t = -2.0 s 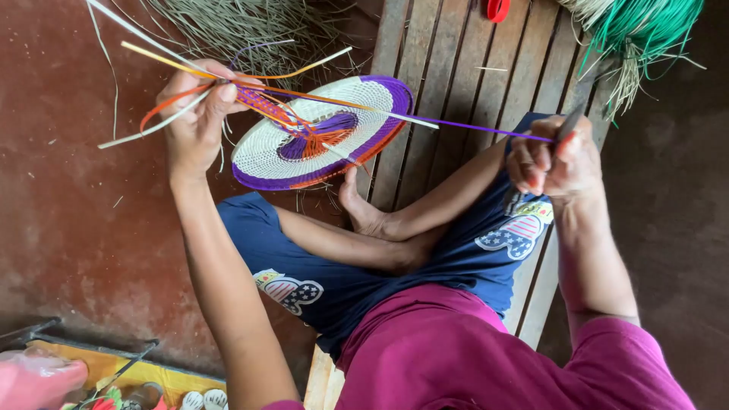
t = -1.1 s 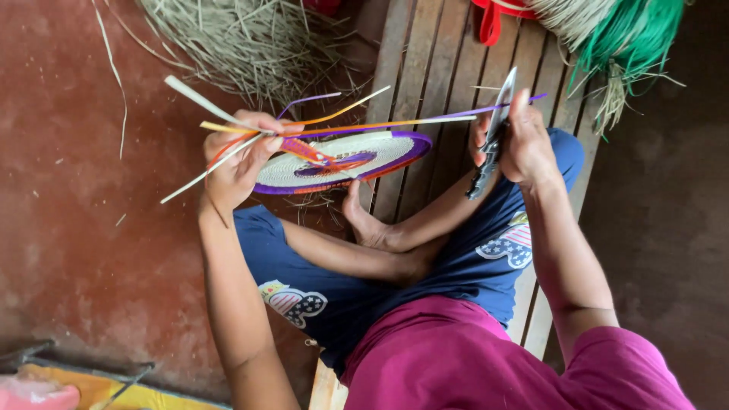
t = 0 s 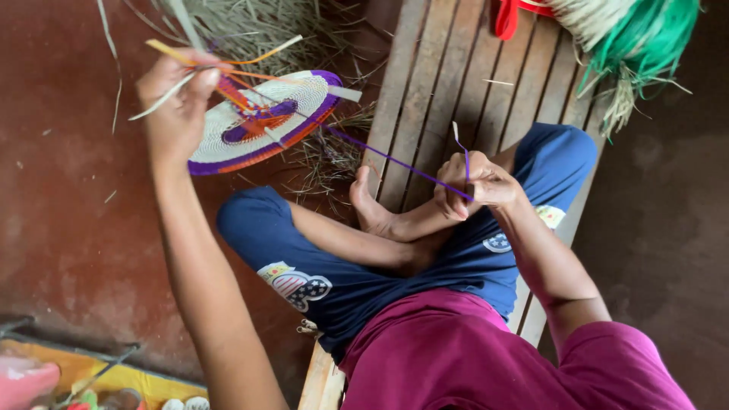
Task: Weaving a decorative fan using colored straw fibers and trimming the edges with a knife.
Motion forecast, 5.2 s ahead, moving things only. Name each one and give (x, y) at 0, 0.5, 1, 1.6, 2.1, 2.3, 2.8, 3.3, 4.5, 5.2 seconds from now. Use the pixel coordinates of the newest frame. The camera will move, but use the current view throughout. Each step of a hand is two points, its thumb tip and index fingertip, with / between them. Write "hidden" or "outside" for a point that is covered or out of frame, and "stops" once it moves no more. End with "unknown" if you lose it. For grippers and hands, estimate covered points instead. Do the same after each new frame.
round woven straw fan, white, purple and orange: (262, 121) (242, 170) (190, 208) (226, 124) (439, 136) (443, 163) (445, 174) (419, 177) (434, 168) (420, 175)
small knife with black handle: (477, 180) (412, 205) (360, 129) (477, 126) hidden hidden hidden hidden hidden hidden
left hand: (214, 68)/(216, 63) (174, 120)/(179, 115) (129, 185)/(128, 182) (132, 124)/(132, 119) (384, 85)/(392, 69) (413, 97)/(418, 88) (430, 124)/(433, 99) (413, 136)/(425, 112) (424, 139)/(433, 123) (420, 145)/(436, 130)
right hand: (470, 197)/(470, 215) (441, 184)/(428, 175) (324, 131)/(349, 128) (458, 121)/(482, 133) (470, 128)/(472, 112) (476, 118)/(478, 106) (534, 70)/(522, 75) (437, 148)/(444, 137) (454, 108)/(450, 110) (394, 89)/(398, 89)

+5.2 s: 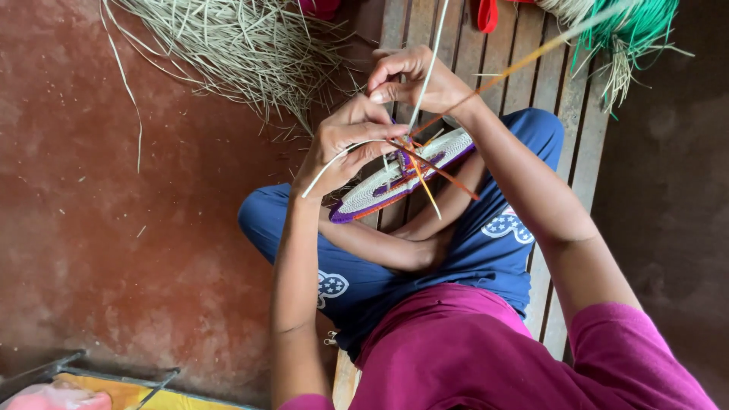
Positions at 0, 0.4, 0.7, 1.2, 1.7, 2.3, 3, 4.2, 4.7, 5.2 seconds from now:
round woven straw fan, white, purple and orange: (401, 175) (384, 180) (380, 179) (372, 183) (377, 175) (384, 174) (396, 172) (392, 183) (400, 181) (391, 188)
left hand: (391, 147)/(405, 130) (382, 134)/(392, 112) (383, 137)/(377, 117) (375, 132)/(377, 124) (377, 138)/(385, 122) (380, 137)/(374, 124) (390, 137)/(393, 131) (408, 148)/(409, 143) (409, 142)/(409, 141) (406, 131)/(406, 131)
right hand: (368, 97)/(372, 96) (406, 105)/(399, 73) (389, 156)/(414, 131) (382, 149)/(381, 146) (404, 145)/(400, 140) (387, 153)/(386, 153) (442, 161)/(408, 169) (398, 134)/(395, 135) (416, 136)/(415, 129) (415, 145)/(409, 139)

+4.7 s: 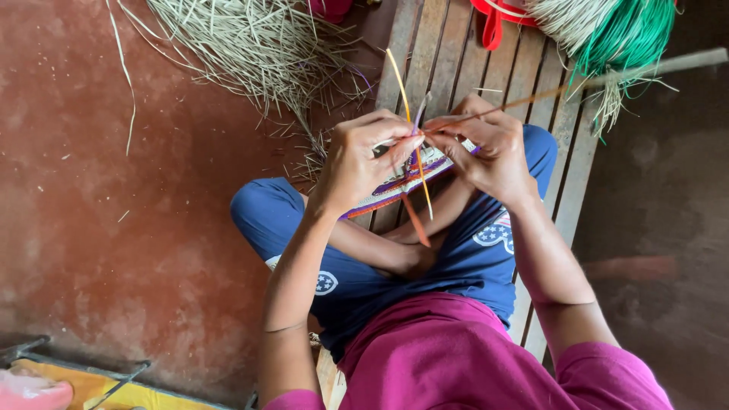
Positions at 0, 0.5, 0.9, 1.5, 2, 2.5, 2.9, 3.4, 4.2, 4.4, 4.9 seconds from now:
round woven straw fan, white, purple and orange: (407, 177) (397, 184) (387, 186) (389, 187) (397, 180) (386, 187) (383, 188) (381, 188) (375, 193) (383, 191) (385, 191)
left hand: (420, 139)/(420, 139) (416, 130)/(416, 130) (413, 129)/(409, 133) (404, 166)/(400, 160) (400, 159)/(402, 157) (400, 158)/(407, 155) (400, 156)/(405, 157) (399, 156)/(404, 160) (374, 141)/(410, 177) (406, 169)/(402, 164) (409, 158)/(405, 164)
right hand: (426, 135)/(426, 127) (425, 143)/(420, 136) (419, 153)/(409, 144) (426, 155)/(417, 153) (430, 154)/(432, 130) (413, 168)/(414, 150) (409, 162)/(406, 151) (399, 163)/(406, 160) (415, 174)/(417, 169) (414, 167)/(418, 169) (416, 167)/(420, 171)

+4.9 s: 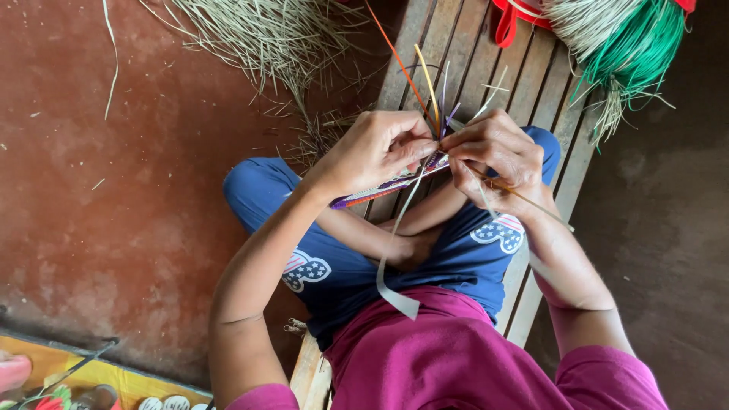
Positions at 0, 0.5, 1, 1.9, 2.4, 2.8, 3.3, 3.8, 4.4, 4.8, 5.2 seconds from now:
round woven straw fan, white, purple and orange: (404, 179) (420, 172) (429, 173) (431, 169) (447, 167) (438, 170) (445, 166) (456, 165) (470, 171) (477, 171) (489, 174)
left hand: (432, 147)/(426, 154) (427, 158)/(427, 165) (437, 162)/(434, 169) (434, 154)/(430, 161) (438, 176)/(419, 184) (424, 175)/(412, 182) (427, 171)/(412, 180) (440, 175)/(423, 183) (457, 190)/(439, 198) (463, 192)/(449, 201) (477, 192)/(455, 219)
right hand: (444, 156)/(446, 161) (443, 159)/(444, 167) (448, 146)/(450, 157) (444, 179)/(441, 179) (446, 139)/(441, 126) (435, 165)/(437, 158) (447, 194)/(441, 192) (468, 175)/(466, 163) (472, 179)/(474, 182) (487, 192)/(484, 199) (457, 249)/(439, 230)

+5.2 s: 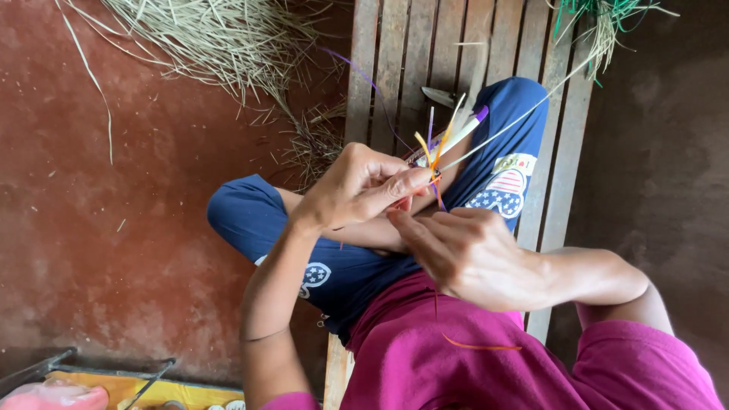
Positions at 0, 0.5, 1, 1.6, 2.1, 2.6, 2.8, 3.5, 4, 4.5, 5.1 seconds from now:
round woven straw fan, white, purple and orange: (436, 154) (428, 161) (421, 162) (424, 166) (425, 160) (427, 157) (429, 154) (433, 156) (439, 154) (439, 158) (435, 163)
left hand: (425, 176)/(413, 207) (425, 193)/(403, 204) (426, 195)/(416, 207) (424, 192)/(423, 203) (426, 190)/(426, 199) (430, 195)/(425, 194) (427, 187)/(416, 207) (438, 203)/(428, 218) (446, 198)/(434, 209) (447, 198)/(419, 209) (451, 199)/(427, 213)
right hand: (417, 239)/(397, 222) (453, 144)/(446, 136) (430, 182)/(428, 190) (429, 167)/(415, 166) (413, 145)/(404, 116) (436, 185)/(434, 177) (441, 190)/(442, 185) (444, 182)/(437, 176) (464, 234)/(462, 233) (458, 209)/(462, 189) (461, 195)/(455, 179)

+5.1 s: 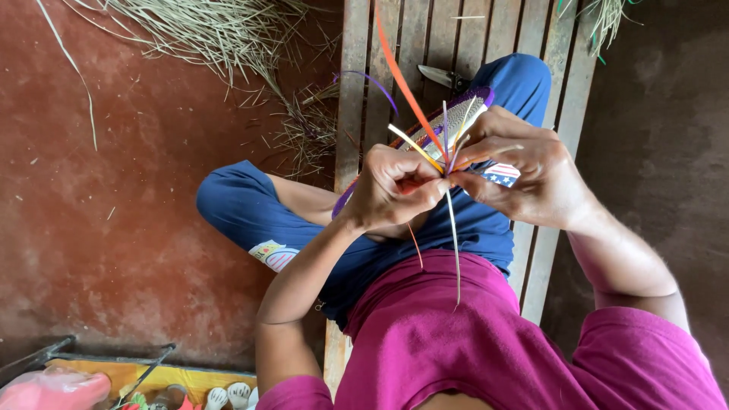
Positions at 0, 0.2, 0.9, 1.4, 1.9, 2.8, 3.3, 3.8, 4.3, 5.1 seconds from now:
round woven straw fan, white, purple and orange: (428, 146) (425, 146) (425, 146) (434, 140) (433, 139) (417, 138) (394, 146) (404, 140) (404, 121) (340, 129)
left hand: (446, 184)/(421, 199) (443, 178)/(423, 197) (449, 179)/(421, 198) (451, 181)/(431, 204) (434, 189)/(425, 210) (422, 181)/(418, 197) (398, 185)/(418, 163) (381, 171)/(401, 157) (363, 171)/(366, 164) (288, 134)/(285, 129)
right hand: (456, 181)/(450, 164) (456, 161)/(454, 164) (444, 156)/(446, 157) (462, 235)/(445, 206) (482, 192)/(460, 188) (431, 169)/(433, 166) (413, 158)/(415, 151) (405, 149)/(408, 149) (369, 147)/(375, 146) (452, 94)/(449, 77)

